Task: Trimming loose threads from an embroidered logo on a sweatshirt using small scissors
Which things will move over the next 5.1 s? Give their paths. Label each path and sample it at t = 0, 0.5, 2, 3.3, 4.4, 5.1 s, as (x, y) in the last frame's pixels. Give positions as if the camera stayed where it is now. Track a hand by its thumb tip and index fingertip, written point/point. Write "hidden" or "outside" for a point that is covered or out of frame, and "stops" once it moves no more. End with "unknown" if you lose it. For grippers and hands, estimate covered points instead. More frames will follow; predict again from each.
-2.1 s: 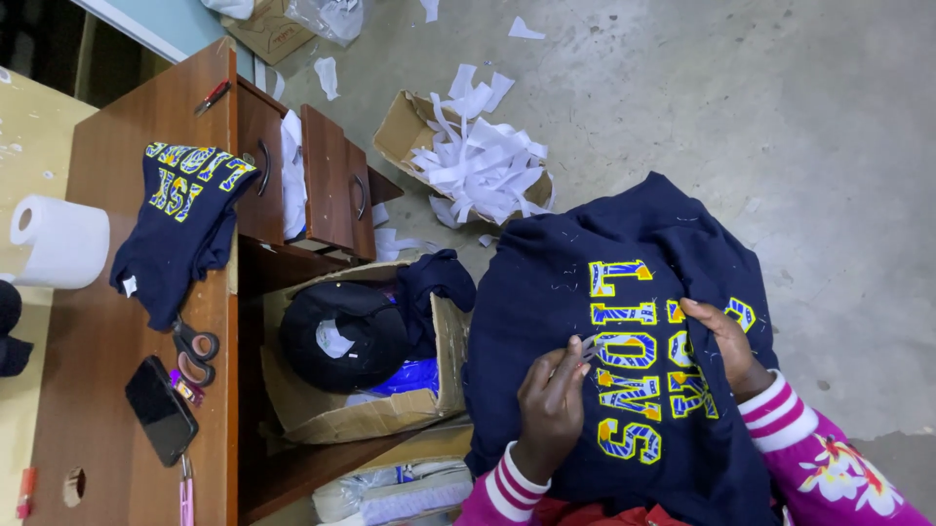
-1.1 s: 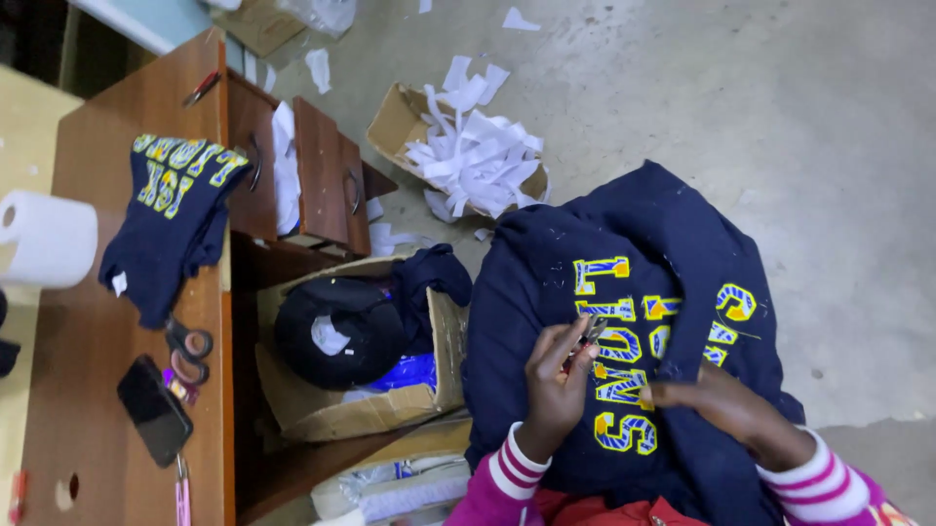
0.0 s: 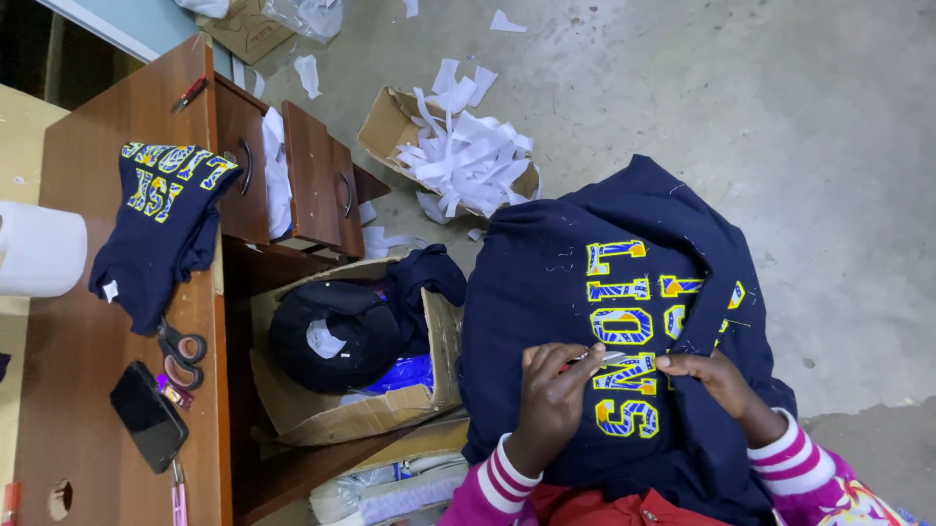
small metal thread snips: (600, 357) (601, 359) (588, 358) (578, 372) (577, 368) (579, 364)
left hand: (584, 366)/(602, 348) (583, 368)/(605, 349) (577, 361)/(591, 347) (575, 379)/(577, 355) stops
right hand: (669, 385)/(657, 363) (667, 384)/(658, 362) (675, 360)/(639, 337) stops

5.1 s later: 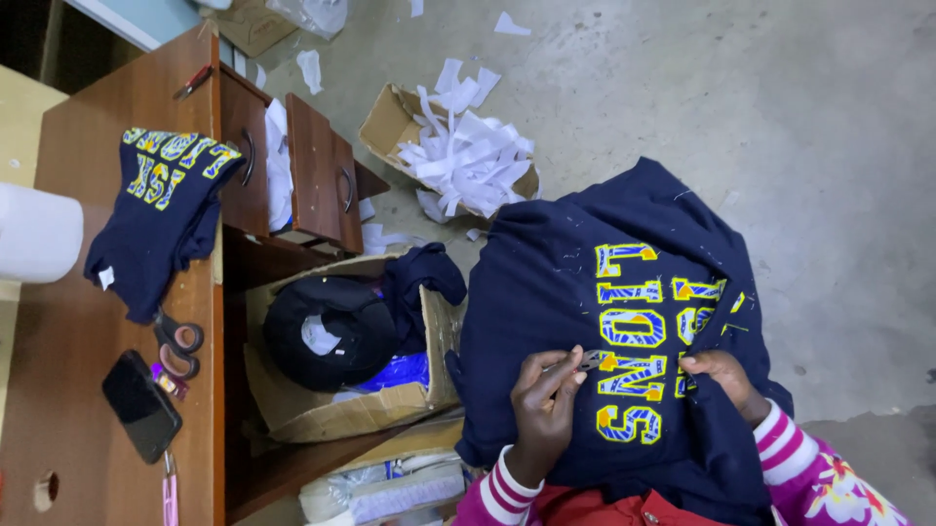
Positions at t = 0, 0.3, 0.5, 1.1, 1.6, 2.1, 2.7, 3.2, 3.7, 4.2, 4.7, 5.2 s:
small metal thread snips: (582, 361) (583, 359) (585, 360) (583, 361) (588, 364) (591, 387) (584, 392) (597, 408) (613, 401) (676, 485) (629, 437) (633, 433)
left hand: (576, 370)/(577, 350) (575, 367)/(583, 348) (574, 368)/(588, 351) (578, 369)/(582, 345) (574, 373)/(586, 353) (580, 394)/(594, 377) (577, 400)/(583, 380) (592, 418)/(602, 396) (602, 415)/(612, 398) (652, 481)/(666, 464) (618, 442)/(632, 428) (618, 438)/(632, 423)
right hand: (680, 362)/(642, 342) (681, 364)/(642, 343) (678, 362)/(639, 347) (681, 365)/(641, 346) (675, 357)/(642, 342) (674, 354)/(646, 343) (681, 360)/(646, 340) (676, 396)/(644, 349) (689, 377)/(659, 365) (686, 405)/(666, 399) (685, 395)/(656, 382) (690, 409)/(674, 385)

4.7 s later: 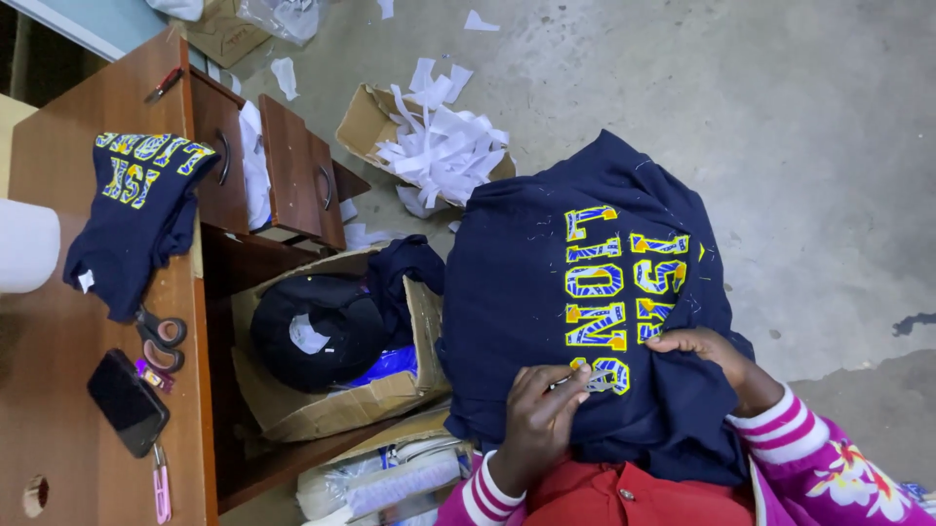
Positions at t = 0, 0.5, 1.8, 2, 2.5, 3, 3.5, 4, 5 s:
small metal thread snips: (589, 380) (594, 375) (580, 368) (583, 367) (608, 374) (610, 370) (637, 448) (617, 364) (587, 243)
left hand: (581, 386)/(591, 369) (581, 383)/(591, 366) (569, 374)/(586, 360) (572, 376)/(586, 358) (595, 380)/(610, 364) (599, 381)/(610, 358) (642, 428)/(685, 450) (575, 210)/(589, 169) (598, 235)/(593, 219)
right hand: (647, 345)/(623, 339) (662, 367)/(646, 347) (668, 379)/(654, 352) (659, 371)/(642, 345) (644, 359)/(617, 322) (657, 341)/(633, 300) (695, 343)/(676, 314) (680, 345)/(654, 312) (661, 269)/(643, 269)

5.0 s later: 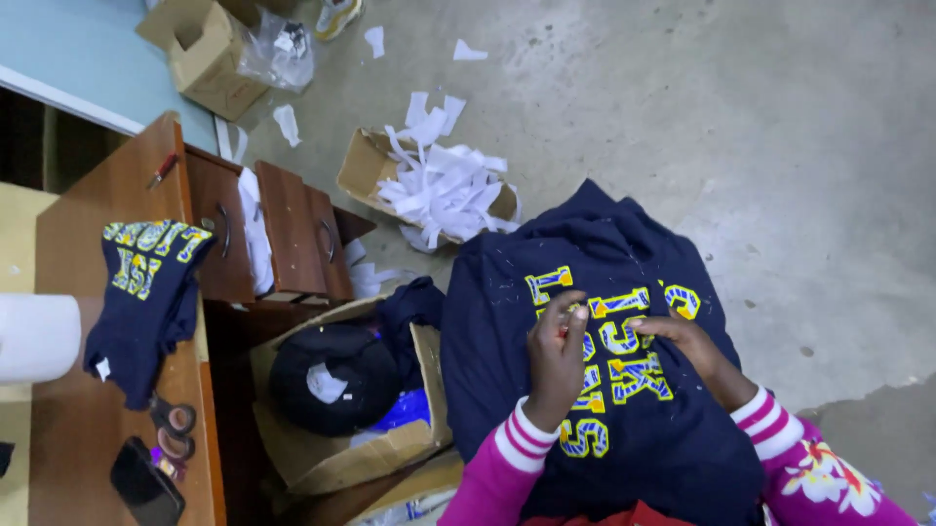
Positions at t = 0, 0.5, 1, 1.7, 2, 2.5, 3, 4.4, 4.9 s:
small metal thread snips: (570, 317) (585, 325) (584, 324) (568, 326) (576, 324) (575, 323) (578, 328) (604, 364) (606, 362)
left hand: (580, 310)/(575, 290) (580, 343)/(578, 315) (580, 345)/(578, 318) (564, 343)/(561, 318) (566, 338)/(569, 313) (562, 339)/(567, 314) (568, 345)/(571, 322) (591, 381)/(598, 353) (589, 381)/(599, 352)

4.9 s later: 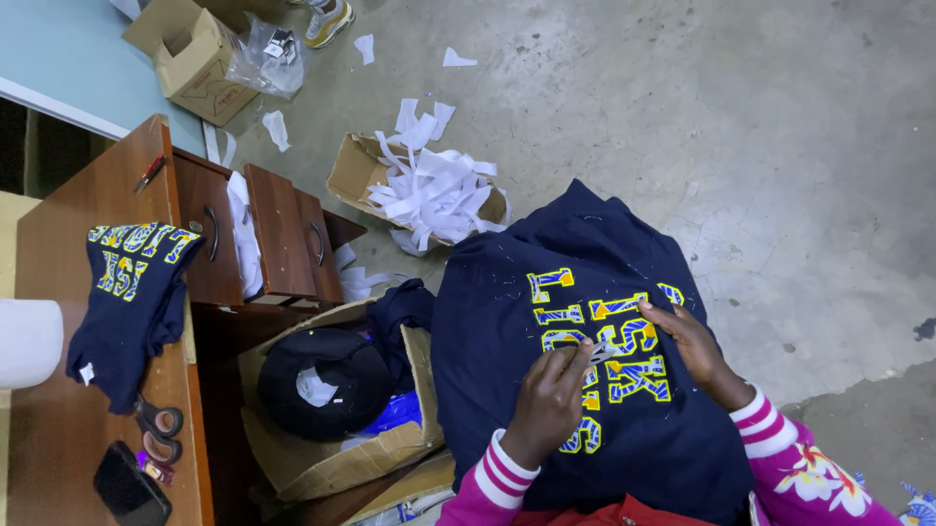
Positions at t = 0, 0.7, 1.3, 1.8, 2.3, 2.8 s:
small metal thread snips: (597, 351) (601, 345) (596, 344) (596, 343) (599, 348) (598, 391)
left hand: (581, 369)/(590, 341) (577, 363)/(600, 338) (582, 359)/(592, 333) (583, 360)/(591, 334) (576, 364)/(597, 341) (619, 397)/(619, 355)
right hand: (655, 330)/(642, 305) (653, 330)/(642, 308) (653, 334)/(643, 312) (656, 332)/(645, 311) (658, 328)/(645, 306) (659, 360)/(638, 329)

